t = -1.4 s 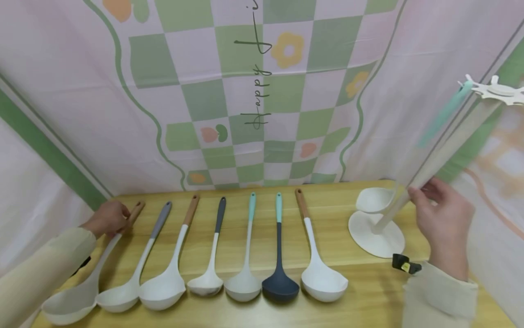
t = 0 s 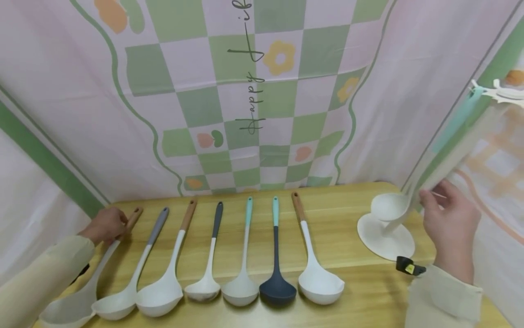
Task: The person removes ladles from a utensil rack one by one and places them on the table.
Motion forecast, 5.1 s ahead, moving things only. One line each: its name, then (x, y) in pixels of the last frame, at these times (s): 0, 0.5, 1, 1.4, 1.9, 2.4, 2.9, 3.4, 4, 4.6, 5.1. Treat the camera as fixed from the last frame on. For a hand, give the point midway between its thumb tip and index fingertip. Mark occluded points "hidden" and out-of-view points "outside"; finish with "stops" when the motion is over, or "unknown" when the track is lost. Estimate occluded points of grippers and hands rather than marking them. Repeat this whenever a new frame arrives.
white ladle with mint handle: (427, 159) (427, 159) (427, 159) (427, 159) (427, 159) (432, 157) (431, 160) (428, 158) (400, 160) (366, 187) (352, 214)
left hand: (137, 229) (140, 226) (255, 190) (360, 166) (442, 152) (451, 148) (451, 150) (447, 147) (420, 141) (386, 159) (360, 182)

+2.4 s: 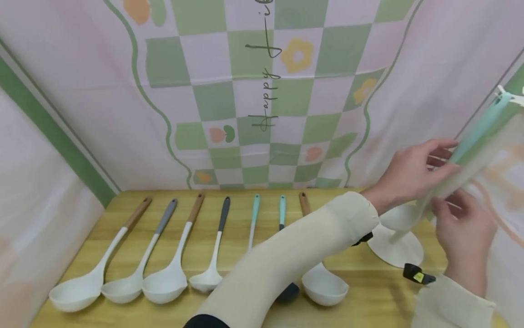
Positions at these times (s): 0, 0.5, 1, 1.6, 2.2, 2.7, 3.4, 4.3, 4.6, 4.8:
white ladle with mint handle: (450, 162) (449, 165) (446, 163) (417, 164) (380, 190) (363, 217) (369, 252) (354, 251) stops
left hand: (471, 154) (471, 156) (467, 153) (439, 146) (401, 163) (372, 185) (369, 219) (350, 222) stops

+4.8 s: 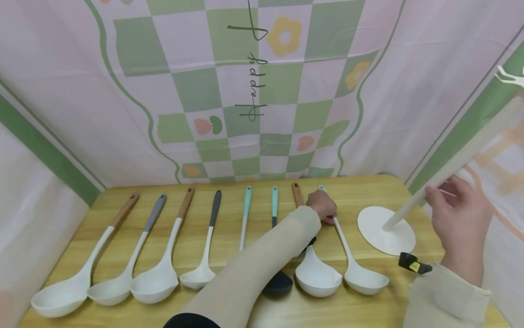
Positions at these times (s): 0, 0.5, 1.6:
white utensil rack: (452, 166) (452, 166) (440, 181)
left hand: (341, 213) (340, 213) (200, 168)

